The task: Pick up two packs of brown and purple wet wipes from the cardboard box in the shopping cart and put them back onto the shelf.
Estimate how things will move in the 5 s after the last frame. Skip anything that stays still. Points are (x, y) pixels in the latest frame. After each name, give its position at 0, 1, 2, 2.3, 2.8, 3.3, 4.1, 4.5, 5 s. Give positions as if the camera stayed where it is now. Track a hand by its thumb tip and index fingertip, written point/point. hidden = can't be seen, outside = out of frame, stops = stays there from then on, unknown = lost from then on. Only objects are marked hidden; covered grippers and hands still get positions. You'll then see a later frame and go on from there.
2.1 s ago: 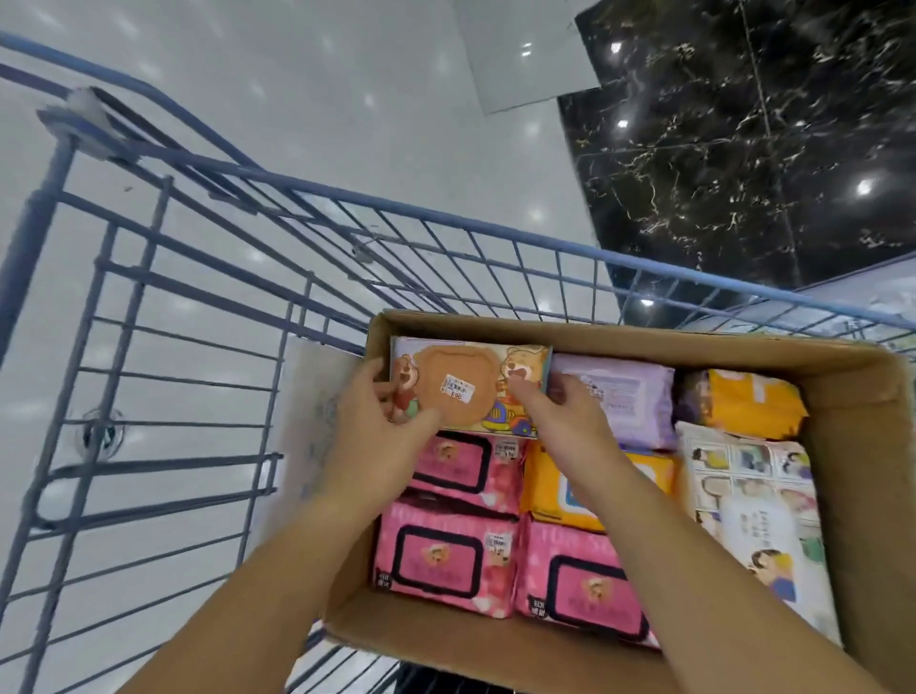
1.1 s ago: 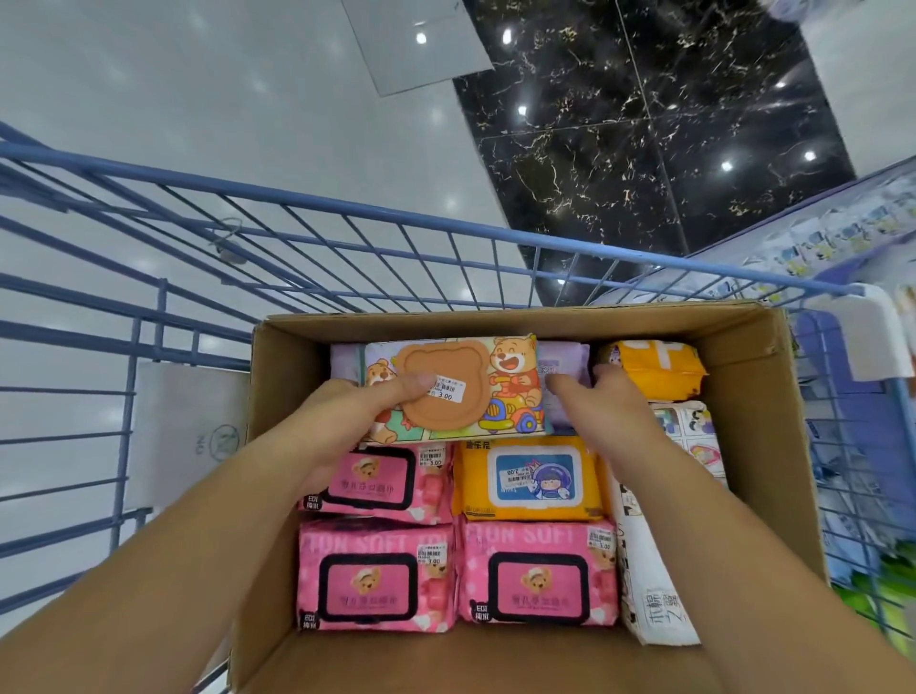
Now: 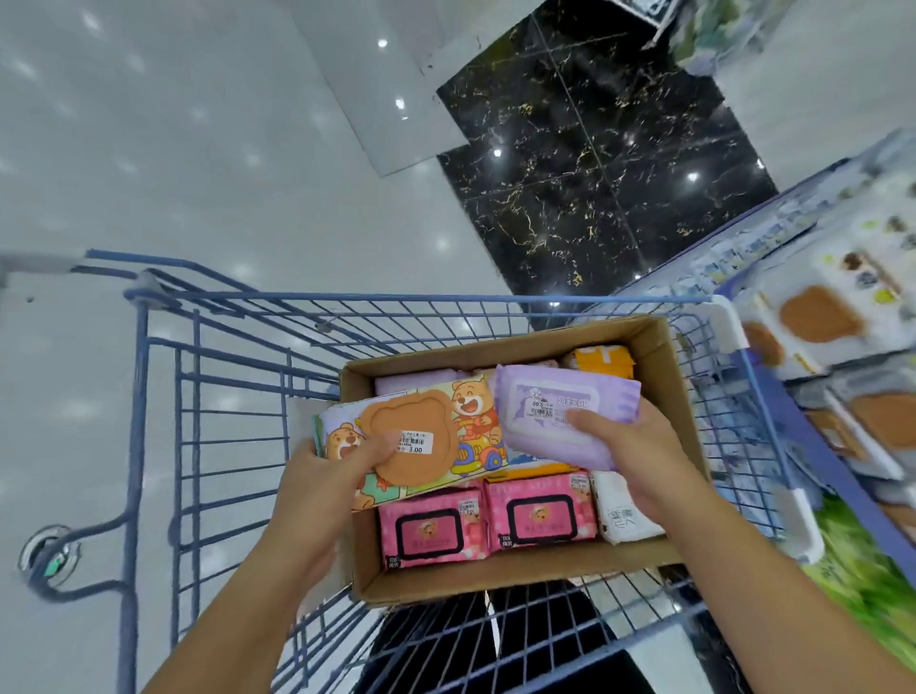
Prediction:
brown-lidded cartoon bear wipes pack: (415, 441) hidden outside outside outside outside outside outside hidden
purple wipes pack: (565, 415) hidden outside outside outside outside outside hidden hidden

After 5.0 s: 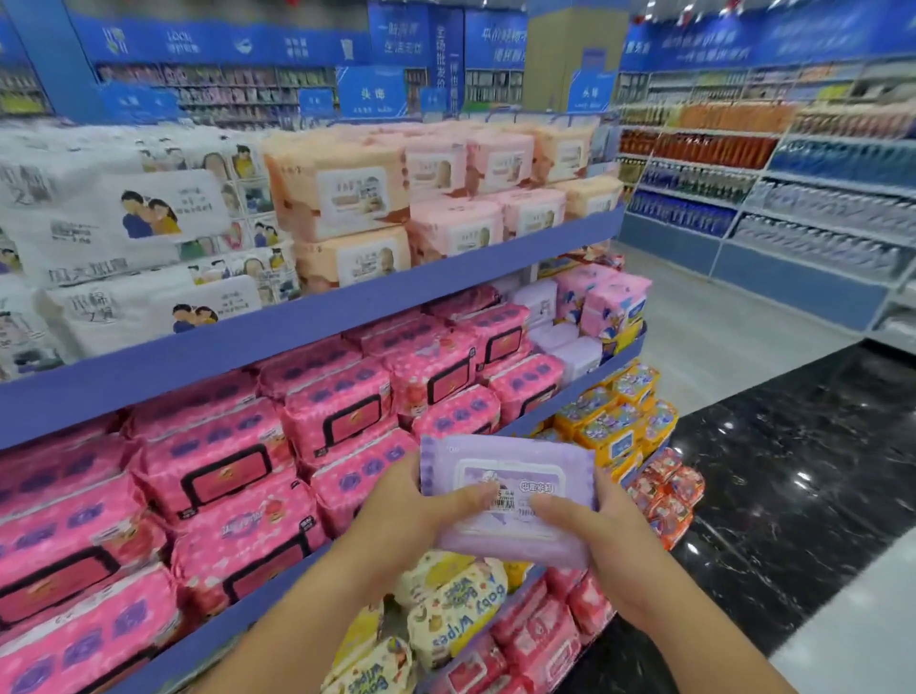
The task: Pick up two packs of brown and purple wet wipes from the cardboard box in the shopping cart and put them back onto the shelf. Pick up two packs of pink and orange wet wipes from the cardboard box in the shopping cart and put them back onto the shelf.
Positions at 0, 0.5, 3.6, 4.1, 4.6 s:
purple wipes pack: (508, 499) (590, 330) hidden hidden hidden
left hand: (498, 487)/(488, 459) (583, 333)/(563, 314) unknown
right hand: (535, 502)/(539, 455) (606, 336)/(609, 311) unknown

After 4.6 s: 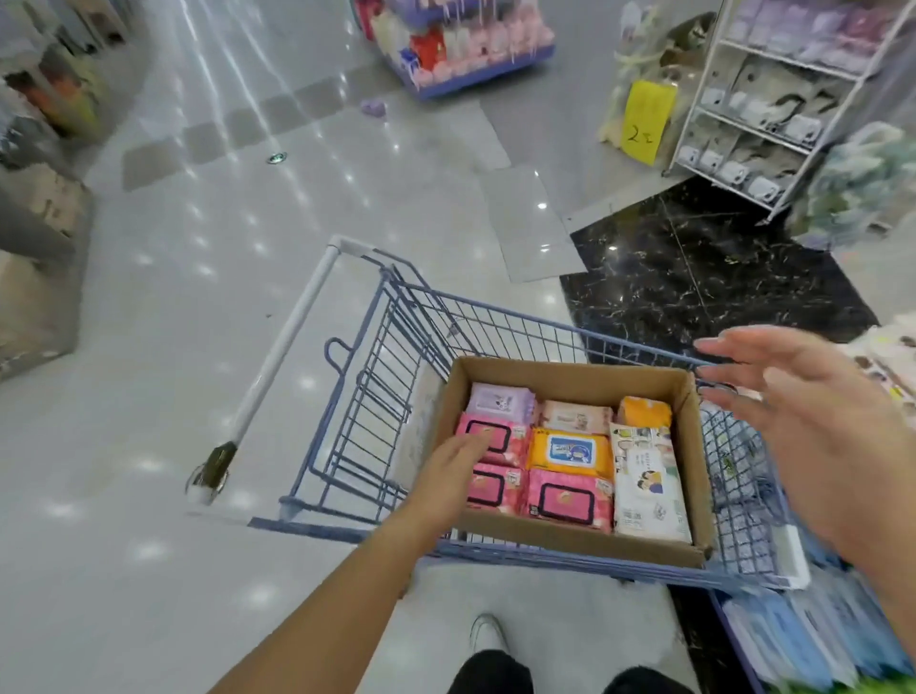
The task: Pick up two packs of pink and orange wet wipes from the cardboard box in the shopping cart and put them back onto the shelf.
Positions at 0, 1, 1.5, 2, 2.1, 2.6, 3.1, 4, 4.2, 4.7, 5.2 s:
pink wipes pack with black-rimmed lid: (490, 436) (494, 431) (502, 431) (508, 424) (509, 420) (500, 409) (491, 403) (487, 370) (526, 344) (907, 378) hidden
orange wipes pack with blue lid: (570, 452) (570, 452) (570, 452) (570, 452) (583, 455) (562, 465) (552, 459) (589, 438) (650, 431) outside hidden
left hand: (494, 434)/(498, 441) (495, 437)/(473, 407) (502, 436)/(493, 432) (513, 426)/(486, 411) (514, 422)/(488, 408) (500, 413)/(488, 402) (490, 409)/(479, 397) (487, 374)/(477, 363) (526, 349)/(516, 337) (868, 377)/(852, 334) unknown
right hand: (706, 380)/(685, 347) (502, 425)/(517, 436) (510, 427)/(525, 419) (571, 436)/(573, 426) (592, 441)/(597, 438) (562, 449)/(600, 456) (552, 443)/(571, 448) (594, 422)/(610, 425) (658, 415)/(674, 419) outside unknown

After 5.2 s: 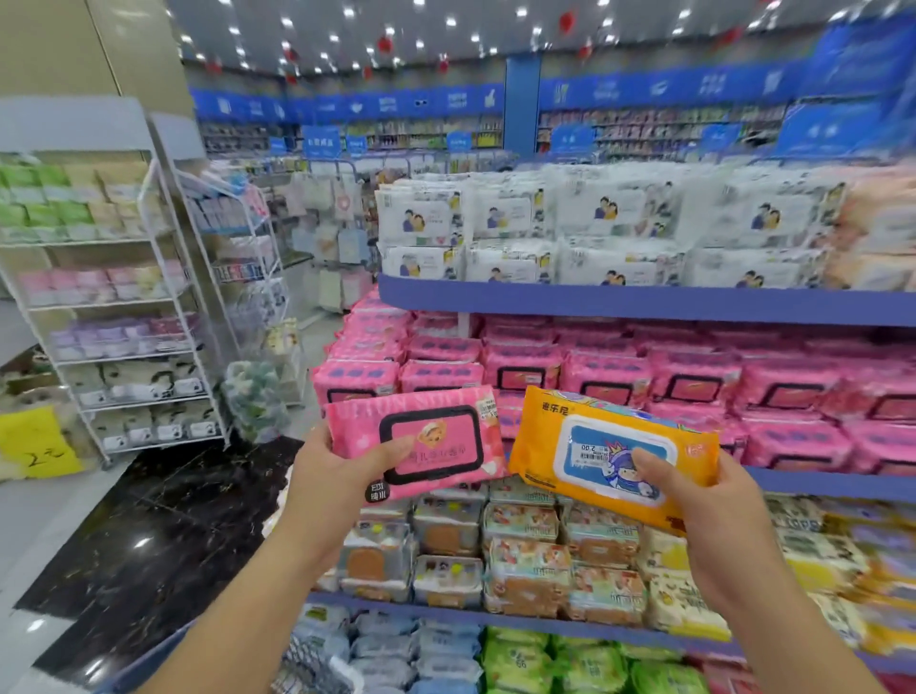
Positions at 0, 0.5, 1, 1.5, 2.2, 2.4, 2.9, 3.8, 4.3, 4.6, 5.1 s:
pink wipes pack with black-rimmed lid: (418, 442) (520, 361) (544, 382) (526, 389) (531, 375) (570, 401) stops
orange wipes pack with blue lid: (615, 461) (671, 405) (670, 400) (646, 376) (668, 401) (688, 408) (906, 488) outside (905, 637) (874, 637) (871, 636)
left hand: (424, 446)/(393, 418) (525, 363)/(497, 315) (537, 401)/(530, 368) (520, 401)/(505, 374) (554, 392)/(548, 369) (630, 355)/(616, 347) (913, 429)/(890, 423) outside outside outside/(887, 585) outside/(890, 582)
right hand: (636, 453)/(648, 440) (668, 390)/(697, 388) (677, 381)/(693, 377) (653, 356)/(664, 353) (665, 366)/(686, 375) (701, 381)/(711, 380) outside outside outside outside outside

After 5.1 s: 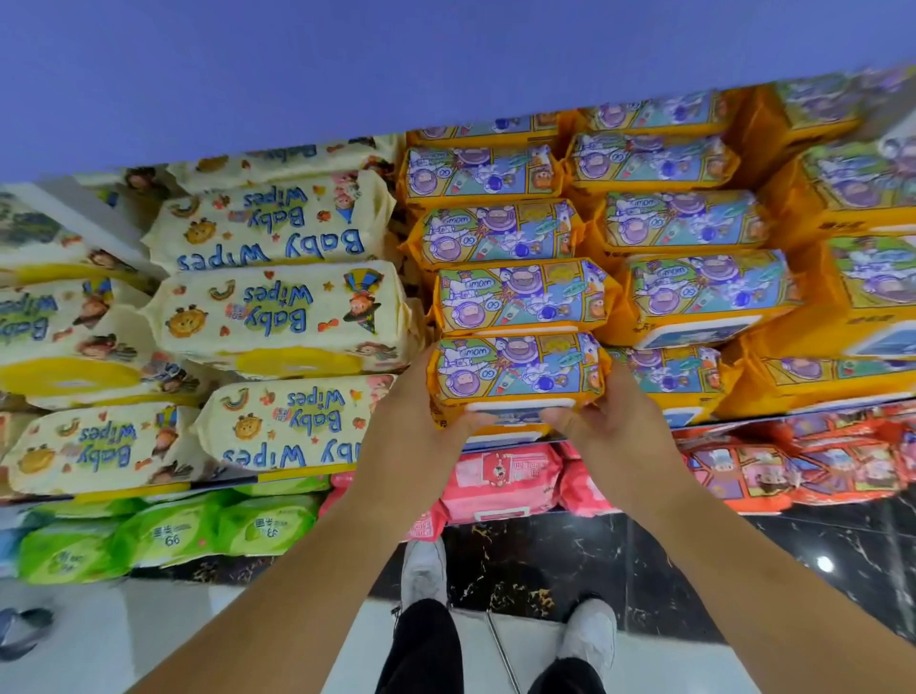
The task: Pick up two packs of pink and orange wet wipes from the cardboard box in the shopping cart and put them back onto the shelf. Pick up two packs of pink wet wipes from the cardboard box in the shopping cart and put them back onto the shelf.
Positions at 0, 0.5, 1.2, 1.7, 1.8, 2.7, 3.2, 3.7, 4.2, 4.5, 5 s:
left hand: (486, 418)/(465, 345) (484, 396)/(460, 334) outside/(285, 580) unknown
right hand: (548, 414)/(562, 375) (549, 409)/(556, 367) (597, 611)/(573, 457) unknown

